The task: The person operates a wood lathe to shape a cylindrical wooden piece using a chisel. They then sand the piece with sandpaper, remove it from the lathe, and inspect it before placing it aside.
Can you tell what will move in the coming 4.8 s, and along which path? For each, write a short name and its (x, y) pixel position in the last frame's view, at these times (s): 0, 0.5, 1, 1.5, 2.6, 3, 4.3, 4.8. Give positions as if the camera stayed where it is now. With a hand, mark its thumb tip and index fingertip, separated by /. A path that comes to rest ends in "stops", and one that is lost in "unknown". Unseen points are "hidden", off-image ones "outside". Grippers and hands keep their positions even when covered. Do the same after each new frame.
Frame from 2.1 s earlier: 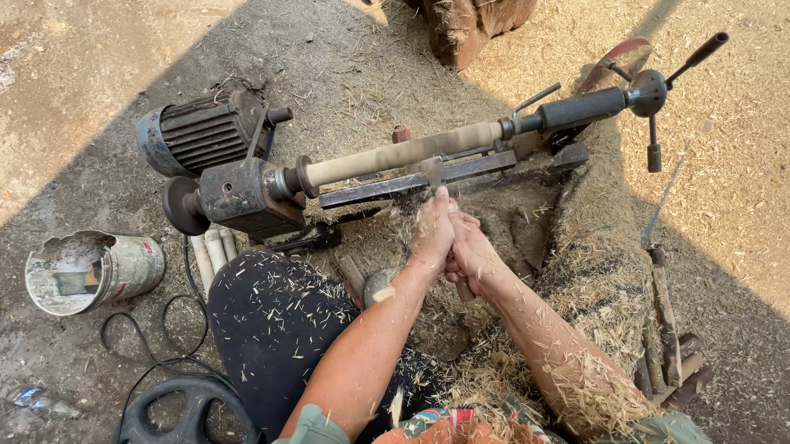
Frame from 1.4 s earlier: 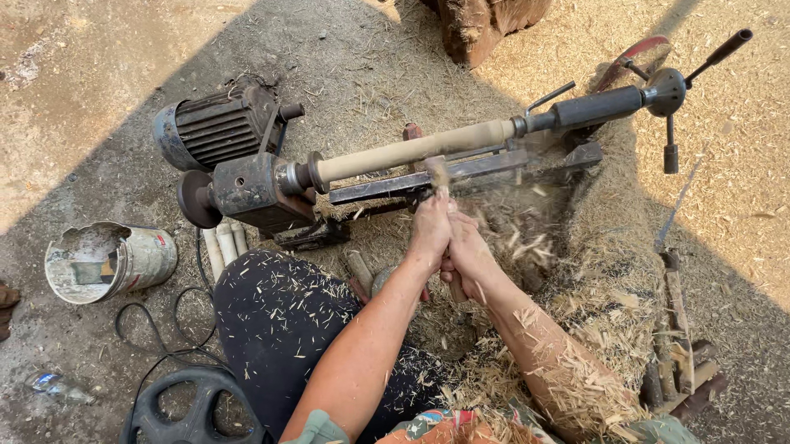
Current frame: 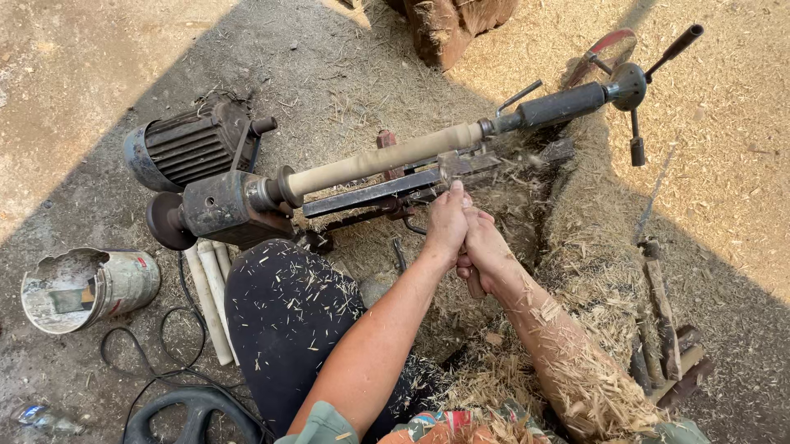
flat chisel with wooden handle: (451, 170) (465, 168) (467, 164) (462, 164) (421, 181) (413, 184) (370, 195) (375, 193)
left hand: (456, 182)/(471, 205) (471, 174)/(485, 199) (471, 173)/(491, 195) (466, 174)/(484, 194) (429, 191)/(448, 213) (423, 194)/(444, 218) (375, 206)/(395, 223) (385, 201)/(401, 225)
right hand: (469, 208)/(457, 229) (485, 200)/(470, 226) (488, 197)/(484, 224) (484, 194)/(474, 227) (438, 214)/(428, 232) (432, 218)/(417, 232) (388, 232)/(378, 254) (382, 231)/(374, 254)

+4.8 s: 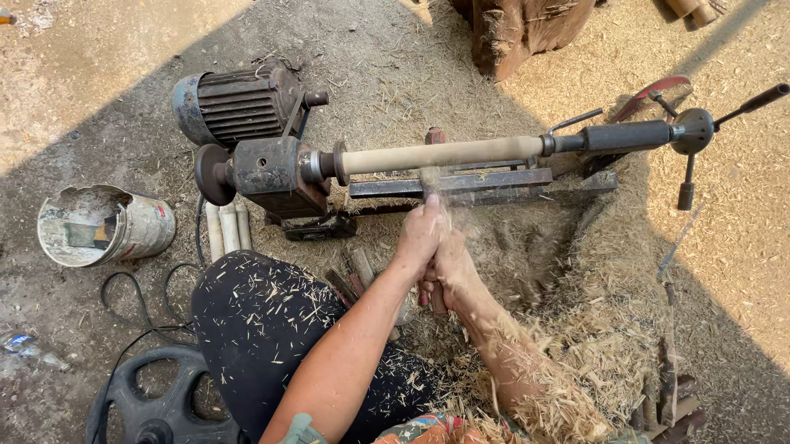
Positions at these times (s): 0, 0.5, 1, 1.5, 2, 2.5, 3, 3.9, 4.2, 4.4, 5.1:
flat chisel with wooden handle: (430, 185) (446, 184) (456, 183) (465, 185) (471, 183) (476, 178) (487, 178) (494, 178) (500, 179) (500, 178) (507, 175)
left hand: (434, 195)/(443, 222) (459, 225)/(456, 216) (458, 191)/(473, 214) (470, 194)/(481, 223) (475, 194)/(485, 219) (481, 188)/(490, 211) (490, 191)/(501, 215) (494, 192)/(503, 212) (502, 194)/(509, 217) (502, 190)/(510, 216) (508, 187)/(516, 216)
right hand: (434, 222)/(419, 244) (451, 225)/(440, 237) (473, 217)/(454, 234) (478, 221)/(463, 240) (488, 219)/(471, 234) (485, 216)/(475, 234) (501, 216)/(487, 231) (504, 216)/(490, 232) (514, 217)/(497, 232) (517, 213)/(501, 225) (522, 210)/(504, 227)

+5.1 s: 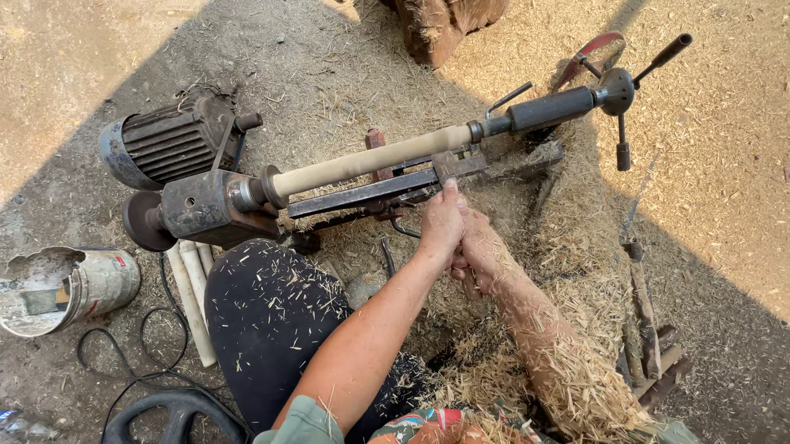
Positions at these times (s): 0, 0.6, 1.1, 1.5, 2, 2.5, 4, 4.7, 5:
flat chisel with wooden handle: (444, 170) (453, 169) (458, 167) (456, 167) (456, 169) (452, 173) (462, 168) stops
left hand: (449, 182)/(464, 209) (457, 179)/(471, 199) (462, 179)/(478, 202) (460, 179)/(479, 203) (461, 180)/(479, 199) (458, 183)/(474, 206) (467, 181)/(479, 203) stops
right hand: (462, 205)/(449, 224) (469, 205)/(454, 223) (473, 204)/(464, 225) (479, 203)/(465, 231) (479, 208)/(463, 219) (471, 212)/(459, 231) (485, 216)/(473, 237) (489, 214)/(476, 232) (480, 211)/(466, 226)

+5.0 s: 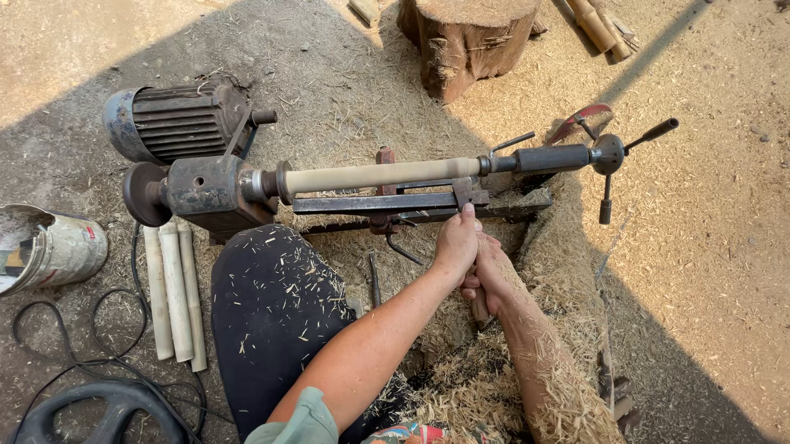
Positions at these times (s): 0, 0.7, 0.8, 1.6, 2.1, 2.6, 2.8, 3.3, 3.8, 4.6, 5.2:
flat chisel with wooden handle: (463, 195) (454, 196) (454, 197) (443, 198) (428, 198) (416, 200) (408, 203) (394, 202) (387, 203) (354, 205) (331, 207)
left hand: (467, 206)/(478, 230) (458, 206)/(471, 229) (457, 207)/(470, 229) (449, 211)/(457, 234) (432, 215)/(447, 237) (427, 224)/(434, 226) (411, 215)/(425, 236) (396, 213)/(410, 234) (393, 214)/(406, 234) (358, 216)/(372, 239) (336, 217)/(349, 237)
right hand: (476, 234)/(460, 248) (466, 232)/(451, 245) (464, 232)/(450, 247) (459, 238)/(445, 265) (439, 240)/(429, 261) (436, 247)/(421, 268) (430, 249)/(416, 269) (412, 248)/(399, 268) (392, 242)/(383, 251) (365, 248)/(359, 265) (334, 242)/(322, 263)

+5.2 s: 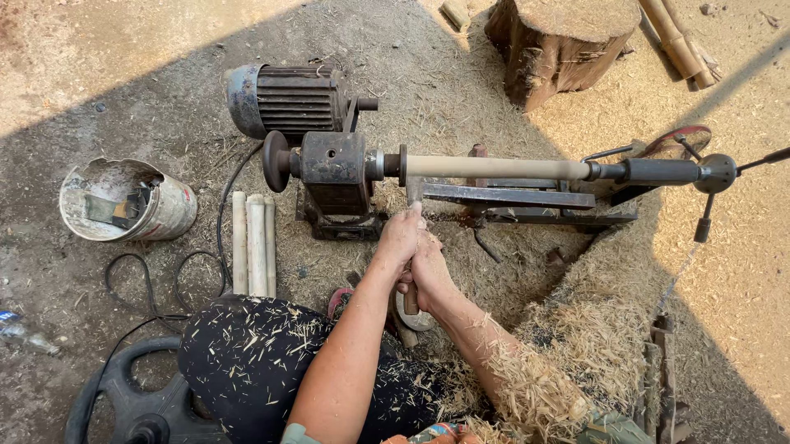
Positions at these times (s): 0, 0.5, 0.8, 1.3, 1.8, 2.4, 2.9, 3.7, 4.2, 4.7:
flat chisel with wooden handle: (415, 195) (413, 197) (411, 193) (410, 195) (420, 196) (435, 197) (436, 195) (452, 195) (472, 193) (497, 199)
left hand: (416, 205)/(422, 227) (417, 213)/(422, 224) (408, 203)/(419, 222) (414, 212)/(418, 214) (417, 208)/(427, 223) (430, 207)/(442, 217) (433, 206)/(437, 232) (450, 205)/(455, 230) (467, 207)/(472, 233) (497, 209)/(498, 235)
right hand: (419, 227)/(404, 246) (417, 225)/(401, 239) (416, 226)/(399, 246) (407, 238)/(396, 248) (418, 235)/(406, 242) (436, 237)/(420, 242) (443, 237)/(428, 243) (459, 238)/(444, 244) (479, 231)/(466, 247) (504, 238)/(492, 253)

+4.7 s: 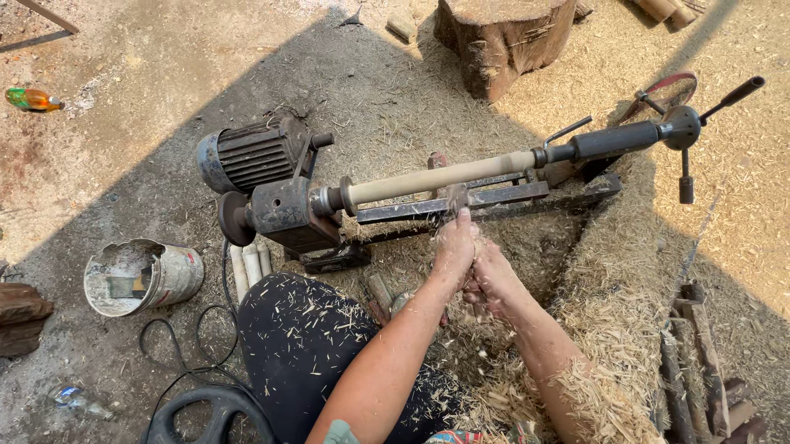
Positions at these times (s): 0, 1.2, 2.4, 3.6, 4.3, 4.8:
flat chisel with wooden handle: (458, 201) (491, 199) (434, 213) (402, 216) (388, 221) (377, 222)
left hand: (463, 210)/(475, 234) (496, 209)/(515, 228) (442, 219)/(459, 241) (413, 221)/(427, 244) (394, 233)/(409, 244) (384, 229)/(400, 243)
right hand: (468, 240)/(460, 257) (509, 228)/(493, 250) (451, 243)/(441, 261) (410, 247)/(401, 267) (396, 257)/(388, 266) (385, 250)/(375, 271)

